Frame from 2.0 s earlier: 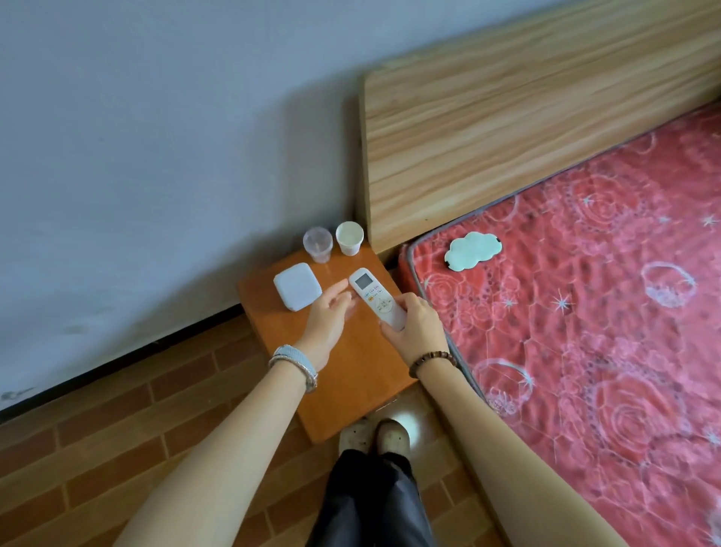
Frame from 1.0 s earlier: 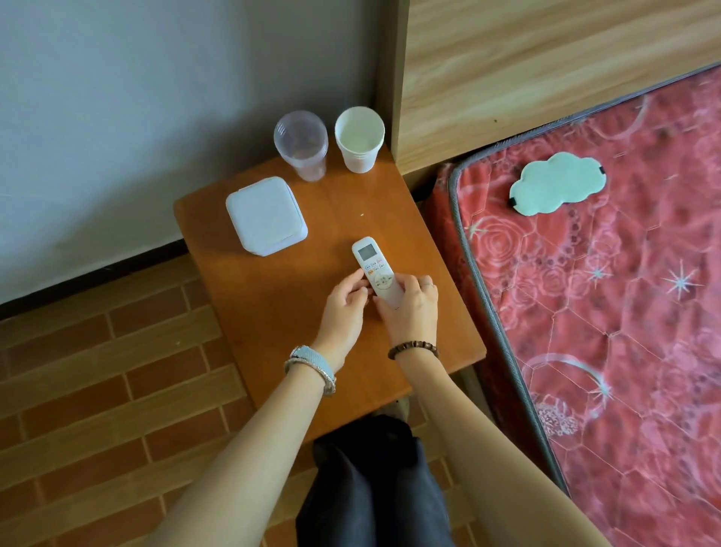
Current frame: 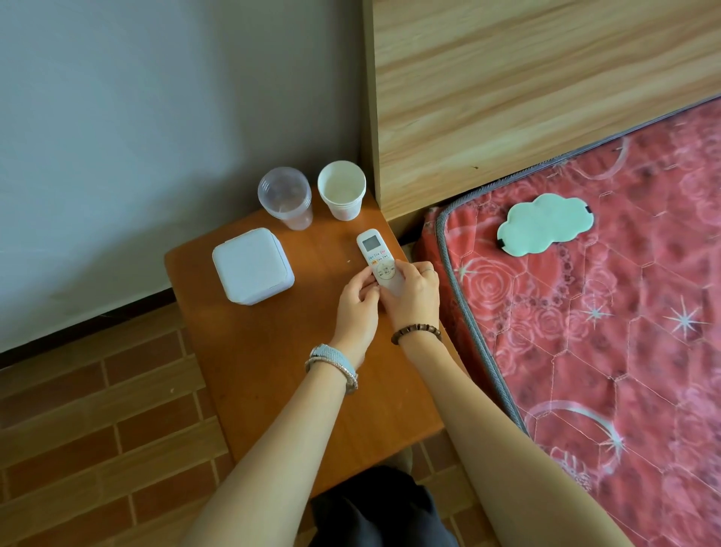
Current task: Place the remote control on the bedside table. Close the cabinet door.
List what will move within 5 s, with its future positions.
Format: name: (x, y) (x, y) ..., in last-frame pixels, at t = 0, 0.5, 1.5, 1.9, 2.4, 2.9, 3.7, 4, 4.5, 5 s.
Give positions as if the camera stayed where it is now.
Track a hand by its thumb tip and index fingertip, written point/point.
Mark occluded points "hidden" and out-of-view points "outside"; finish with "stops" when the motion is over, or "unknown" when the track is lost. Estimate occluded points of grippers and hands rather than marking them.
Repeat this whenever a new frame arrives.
white remote control: (381, 261) (384, 266) (384, 277) (384, 277) (384, 277) (384, 277) hidden hidden hidden hidden
left hand: (374, 282)/(375, 263) (351, 295)/(352, 272) outside outside unknown
right hand: (382, 279)/(399, 259) (393, 287)/(404, 261) outside/(590, 467) unknown

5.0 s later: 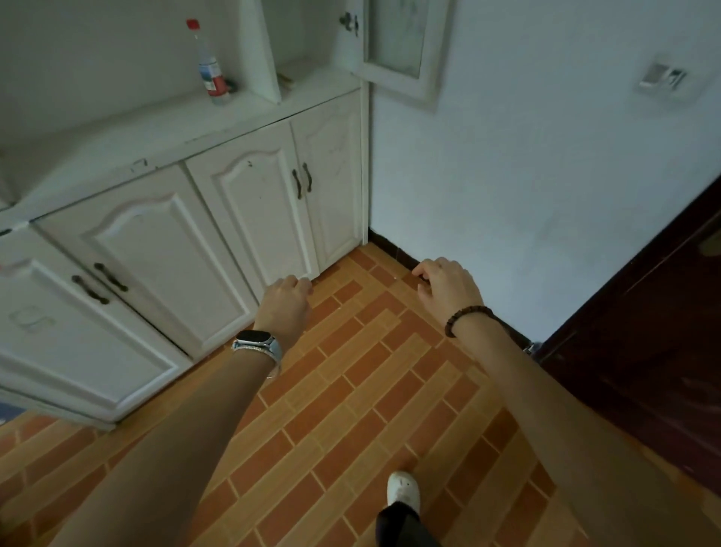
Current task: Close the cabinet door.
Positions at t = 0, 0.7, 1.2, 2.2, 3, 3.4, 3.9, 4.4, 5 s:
white cabinet door with glass panel: (400, 39) (400, 39) (400, 39) (400, 39) outside outside outside outside outside
left hand: (302, 296)/(309, 287) (363, 198)/(370, 192) (378, 135)/(385, 130) outside outside outside outside outside outside
right hand: (424, 281)/(417, 269) (454, 205)/(450, 198) (451, 138)/(449, 133) outside outside outside outside outside outside

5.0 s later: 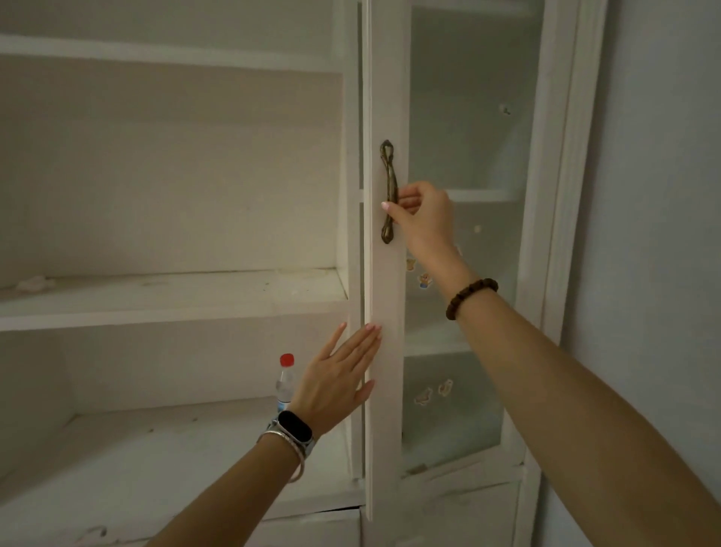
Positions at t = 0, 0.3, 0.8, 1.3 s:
left hand: (375, 379)/(374, 337) (372, 366)/(365, 326) (372, 362)/(362, 320) (375, 362)/(364, 320)
right hand: (385, 202)/(397, 195) (373, 203)/(383, 197) (369, 202)/(377, 197) (368, 203)/(376, 199)

